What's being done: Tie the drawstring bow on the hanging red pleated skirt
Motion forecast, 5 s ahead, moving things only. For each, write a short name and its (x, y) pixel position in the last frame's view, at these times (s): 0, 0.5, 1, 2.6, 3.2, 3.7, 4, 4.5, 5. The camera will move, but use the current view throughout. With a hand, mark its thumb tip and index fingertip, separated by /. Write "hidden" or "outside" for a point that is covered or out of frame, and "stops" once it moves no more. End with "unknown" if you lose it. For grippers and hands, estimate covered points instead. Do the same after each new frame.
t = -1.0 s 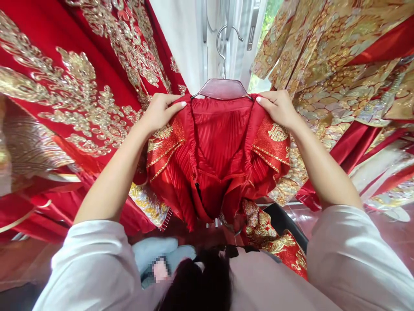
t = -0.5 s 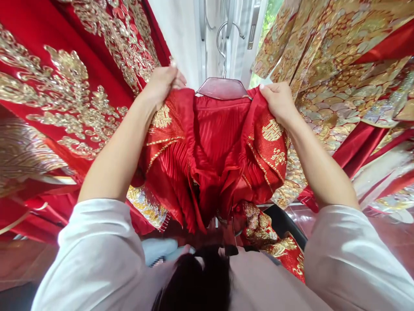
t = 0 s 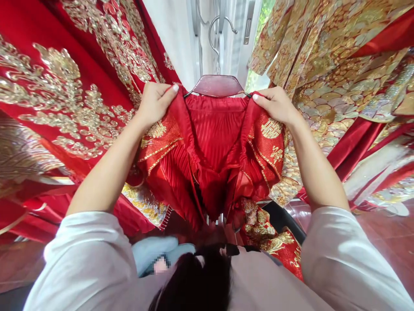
red pleated skirt with drawstring: (212, 154) (215, 155) (214, 153) (217, 147) (218, 149) (219, 149) (218, 148) (217, 148) (216, 155)
left hand: (182, 85)/(165, 105) (184, 96)/(163, 111) (162, 103)/(160, 114) (219, 201)/(220, 202) (219, 200)/(219, 202) (217, 201)/(220, 200) (218, 205)/(221, 205) (205, 201)/(206, 200) (211, 179)/(217, 188)
right hand: (249, 100)/(258, 110) (252, 103)/(258, 109) (233, 169)/(234, 173) (221, 190)/(220, 194) (217, 175)/(214, 179) (214, 168)/(210, 174) (215, 169)/(212, 168) (216, 189)/(215, 195) (222, 183)/(224, 192)

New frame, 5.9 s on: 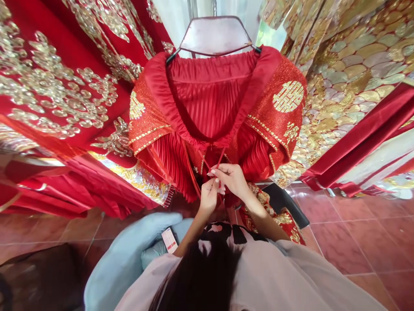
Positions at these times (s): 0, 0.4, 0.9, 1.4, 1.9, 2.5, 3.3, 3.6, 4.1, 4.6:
red pleated skirt with drawstring: (215, 128) (218, 129) (219, 127) (218, 127) (214, 132) (215, 138) (216, 139) (218, 138) (217, 142) (215, 139)
left hand: (220, 179)/(223, 189) (197, 169)/(203, 168) (206, 159)/(199, 157) (161, 166)/(155, 166) (213, 161)/(216, 169) (139, 108)/(138, 115) (211, 127)/(213, 127) (218, 132)/(214, 132) (202, 103)/(189, 118) (168, 99)/(165, 105)
right hand: (212, 170)/(211, 174) (209, 170)/(206, 171) (210, 170)/(210, 173) (207, 172)/(208, 174) (213, 168)/(215, 170) (258, 121)/(254, 120) (231, 123)/(231, 126) (230, 124)/(230, 129) (226, 100)/(240, 113) (246, 114)/(253, 112)

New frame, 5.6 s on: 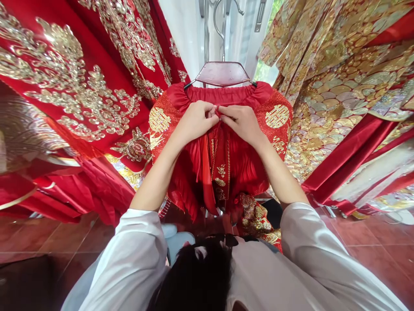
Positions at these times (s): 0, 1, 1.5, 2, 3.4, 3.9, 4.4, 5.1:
left hand: (215, 119)/(209, 121) (219, 122)/(216, 124) (217, 118)/(214, 124) (205, 110)/(204, 117) (185, 99)/(181, 85) (177, 64)/(174, 84) (179, 94)/(175, 102) (182, 149)/(189, 143)
right hand: (220, 117)/(214, 116) (218, 119)/(218, 120) (216, 117)/(222, 124) (237, 105)/(238, 118) (271, 99)/(273, 88) (274, 75)/(288, 93) (262, 90)/(260, 97) (261, 92)/(258, 96)

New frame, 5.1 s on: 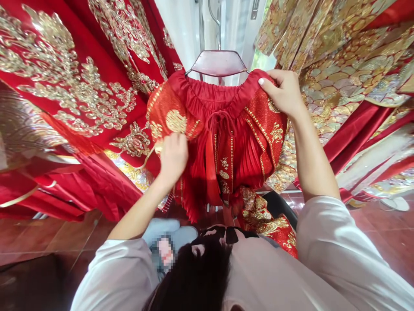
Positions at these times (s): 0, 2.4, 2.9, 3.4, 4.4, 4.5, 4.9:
red pleated skirt with drawstring: (219, 141) (211, 138) (214, 129) stops
red and gold embroidered jacket: (264, 221) (264, 221) (264, 221) (265, 220) (234, 206) (232, 205) (211, 191)
left hand: (182, 143)/(188, 137) (166, 70)/(156, 84) unknown
right hand: (259, 82)/(256, 86) (283, 85)/(266, 93) (282, 112)/(284, 95) (255, 196)/(253, 191) (244, 161)/(231, 155) (207, 180)/(182, 170) (202, 175)/(190, 175)

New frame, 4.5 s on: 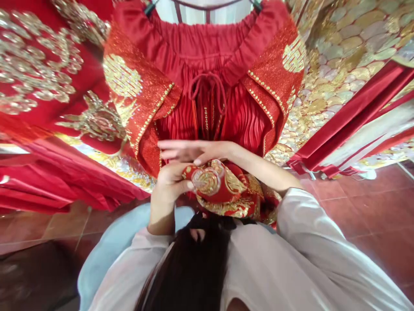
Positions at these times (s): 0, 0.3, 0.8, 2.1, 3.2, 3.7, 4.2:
red and gold embroidered jacket: (228, 192) (189, 196) (139, 194) (115, 250) (80, 157) (143, 141) (155, 138)
left hand: (191, 186)/(194, 184) (142, 157)/(154, 152) (55, 130)/(72, 153) (95, 150)/(121, 151) (100, 150)/(96, 152) (139, 11)/(125, 23) (144, 42)/(147, 50)
right hand: (196, 168)/(165, 156) (191, 161)/(176, 161) (159, 147)/(155, 152) unknown

